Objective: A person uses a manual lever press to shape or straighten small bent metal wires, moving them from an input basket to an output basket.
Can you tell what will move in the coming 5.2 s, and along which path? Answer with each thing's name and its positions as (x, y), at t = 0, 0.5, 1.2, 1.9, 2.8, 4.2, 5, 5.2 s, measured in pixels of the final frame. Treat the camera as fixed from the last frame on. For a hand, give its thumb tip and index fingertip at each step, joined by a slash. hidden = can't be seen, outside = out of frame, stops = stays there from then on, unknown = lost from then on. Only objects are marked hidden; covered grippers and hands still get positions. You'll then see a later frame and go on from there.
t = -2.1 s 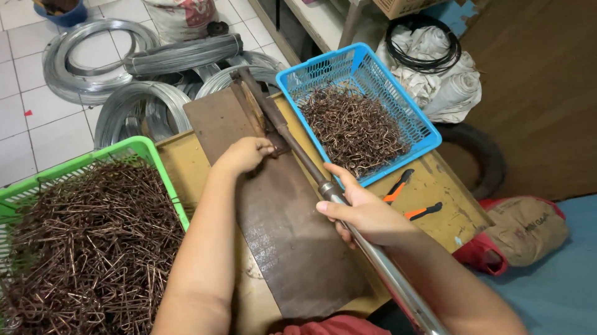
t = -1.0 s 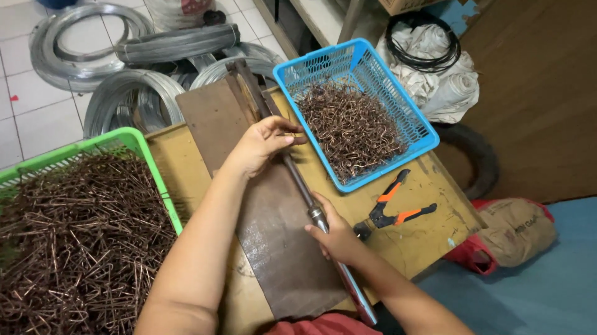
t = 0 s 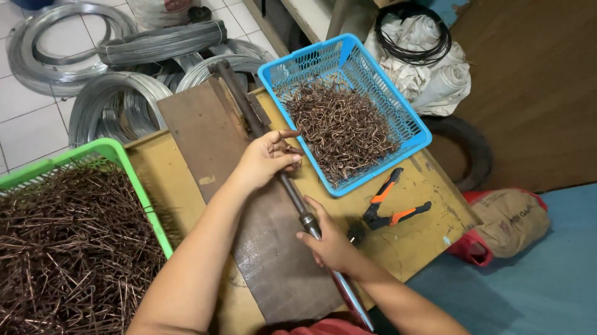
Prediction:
metal press lever with chrome handle: (307, 220) (309, 220) (308, 218) (309, 217) (304, 218) (303, 214) (295, 187) (301, 185)
small bent copper wire: hidden hidden hidden hidden hidden (126, 193) (219, 130) (221, 126)
left hand: (301, 158)/(300, 135) (296, 155)/(298, 142) (290, 146)/(293, 127) (341, 141)/(348, 107) (177, 229)/(159, 210) (127, 217)/(126, 192) (213, 126)/(210, 127) (208, 126)/(208, 127)
right hand: (299, 235)/(304, 196) (301, 235)/(306, 195) (300, 234)/(306, 195) (301, 231)/(304, 197) (295, 231)/(301, 201) (296, 229)/(296, 210) (291, 211)/(297, 215) (303, 216)/(296, 206)

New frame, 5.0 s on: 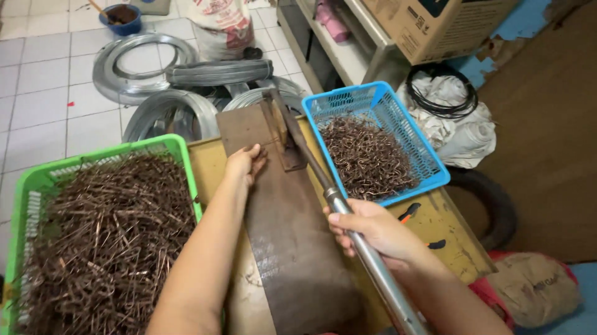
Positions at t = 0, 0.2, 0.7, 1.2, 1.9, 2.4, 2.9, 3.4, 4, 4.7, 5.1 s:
metal press lever with chrome handle: (333, 195) (337, 197) (333, 201) (331, 212) (326, 222) (326, 223) (326, 219) (325, 226) (324, 231) (326, 225) (325, 225)
small bent copper wire: (262, 148) (264, 145) (262, 144) (277, 142) (281, 144) (279, 141) (280, 140) (281, 138) (281, 138) (281, 138) (275, 139)
left hand: (258, 144)/(255, 144) (253, 143)/(253, 145) (253, 144)/(253, 144) (274, 142)/(273, 137) (278, 140)/(274, 137) (277, 140)/(275, 133) (287, 137)/(285, 113) (355, 195)/(355, 177) (353, 197)/(342, 188) (294, 164)/(287, 158) (270, 138)/(271, 141)
right hand: (327, 215)/(331, 220) (335, 223)/(329, 216) (331, 224)/(325, 218) (327, 231)/(322, 226) (318, 237)/(318, 240) (318, 237)/(320, 240) (319, 238)/(353, 194) (320, 242)/(328, 199) (321, 240)/(324, 205) (320, 240)/(336, 202) (318, 240)/(335, 201)

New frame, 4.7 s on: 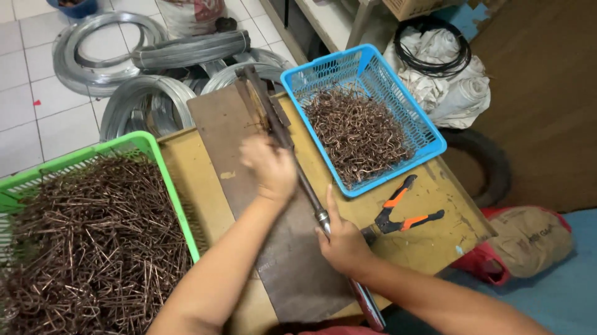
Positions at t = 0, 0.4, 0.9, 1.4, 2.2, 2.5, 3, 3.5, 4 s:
metal press lever with chrome handle: (321, 215) (321, 216) (324, 190) (327, 203) (322, 212) stops
small bent copper wire: (262, 125) (256, 126) (259, 133) (261, 136) (268, 155) (288, 165) (289, 167) (289, 175) (290, 166)
left hand: (280, 153)/(271, 147) (251, 126)/(252, 128) (256, 133)/(258, 134) (258, 139)/(260, 139) (264, 150)/(272, 148) (284, 158)/(291, 155) (293, 162)/(295, 162) (290, 151)/(289, 159) (282, 139)/(294, 152)
right hand: (317, 230)/(330, 189) (314, 232)/(328, 188) (319, 212)/(330, 161) (326, 226)/(335, 179) (314, 229)/(323, 189) (313, 231)/(317, 197) (312, 234)/(314, 203) stops

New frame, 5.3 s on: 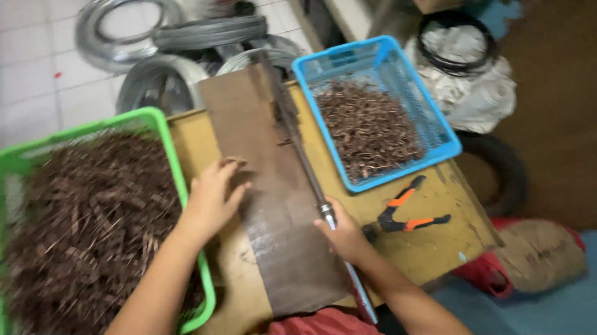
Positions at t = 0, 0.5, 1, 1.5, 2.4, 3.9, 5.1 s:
metal press lever with chrome handle: (326, 208) (330, 208) (329, 208) (330, 208) (329, 209) (333, 190) (327, 202)
small bent copper wire: hidden hidden hidden (170, 189) (192, 196) (272, 114) (273, 107)
left hand: (250, 186)/(243, 165) (155, 196)/(151, 173) (159, 181)/(153, 175) (163, 182)/(161, 175) (167, 185)/(165, 177) (264, 105)/(265, 109) (334, 139)/(339, 114)
right hand: (318, 223)/(324, 201) (322, 221)/(329, 199) (322, 220)/(327, 201) (321, 220)/(324, 203) (322, 221)/(323, 206) (324, 211)/(337, 166) (320, 225)/(344, 177)

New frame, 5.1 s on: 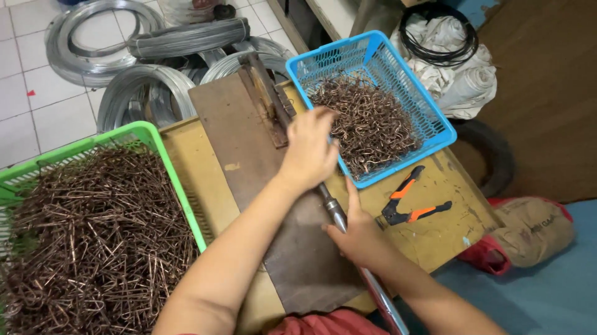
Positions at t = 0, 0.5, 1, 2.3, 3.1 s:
small bent copper wire: (269, 113) (269, 113) (269, 113) (262, 113) (272, 142)
left hand: (334, 142)/(336, 116) (340, 160)/(342, 134) (352, 160)/(347, 129) (260, 115)/(260, 112) (280, 125)/(280, 134)
right hand: (326, 229)/(346, 178) (329, 227)/(336, 222) (332, 227)/(338, 220) (325, 215)/(331, 195) (323, 228)/(331, 183)

